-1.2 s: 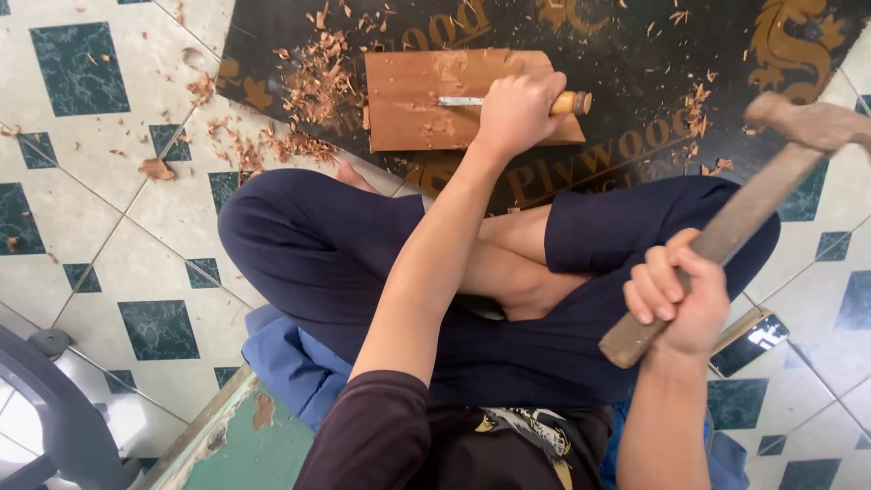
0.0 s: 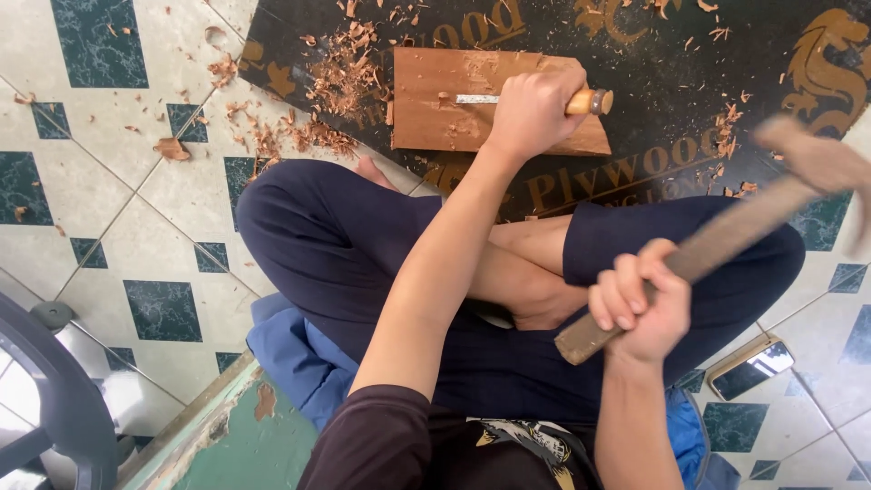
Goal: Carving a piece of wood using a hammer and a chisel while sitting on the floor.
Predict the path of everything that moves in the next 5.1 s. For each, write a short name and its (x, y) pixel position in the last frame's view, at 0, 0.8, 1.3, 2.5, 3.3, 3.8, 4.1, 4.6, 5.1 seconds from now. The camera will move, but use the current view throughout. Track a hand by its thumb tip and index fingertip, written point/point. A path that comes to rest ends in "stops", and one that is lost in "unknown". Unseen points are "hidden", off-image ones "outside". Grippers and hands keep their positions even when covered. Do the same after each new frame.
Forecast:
claw hammer with wooden handle: (721, 238) (841, 262) (843, 249) (819, 247) (817, 312) (718, 278) (777, 310) (807, 315) (795, 308)
chisel with wooden handle: (536, 101) (492, 120) (520, 132) (635, 167) (629, 170) (623, 177) (611, 177) (622, 176) (618, 168)
reddish-brown wood block: (493, 101) (500, 107) (535, 124) (557, 128) stops
left hand: (580, 99)/(571, 94) (525, 133)/(529, 47) (561, 154)/(571, 70) (681, 171)/(670, 153) (675, 169)/(660, 162) (661, 178)/(652, 170) (653, 182)/(644, 173) (681, 163)/(651, 173) (685, 149)/(651, 165)
right hand: (652, 262)/(648, 268) (794, 269)/(786, 277) (789, 262)/(782, 268) (779, 259)/(771, 265) (761, 321)/(754, 321) (692, 311)/(693, 316) (717, 324)/(712, 329) (754, 333)/(746, 334) (739, 336)/(732, 337)

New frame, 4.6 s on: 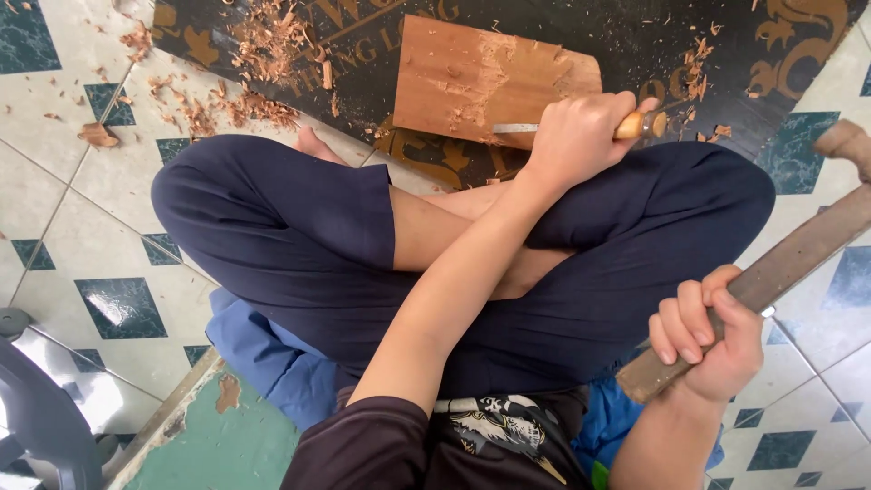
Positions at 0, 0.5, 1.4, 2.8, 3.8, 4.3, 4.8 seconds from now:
claw hammer with wooden handle: (778, 267) (766, 260) (763, 256) (747, 262) (739, 233) (745, 242) (767, 268)
chisel with wooden handle: (582, 127) (576, 118) (573, 113) (557, 121) (553, 117) (546, 113) (554, 122)
left hand: (644, 106)/(613, 120) (647, 89)/(611, 111) (615, 105)/(611, 99) (600, 112)/(592, 112) (593, 123)/(582, 121) (587, 123)/(579, 116) (597, 125)/(585, 123)
right hand: (723, 290)/(714, 292) (708, 294)/(699, 296) (678, 276)/(679, 275) (673, 291)/(669, 297) (683, 275)/(677, 278) (673, 265)/(671, 271) (720, 290)/(712, 292)

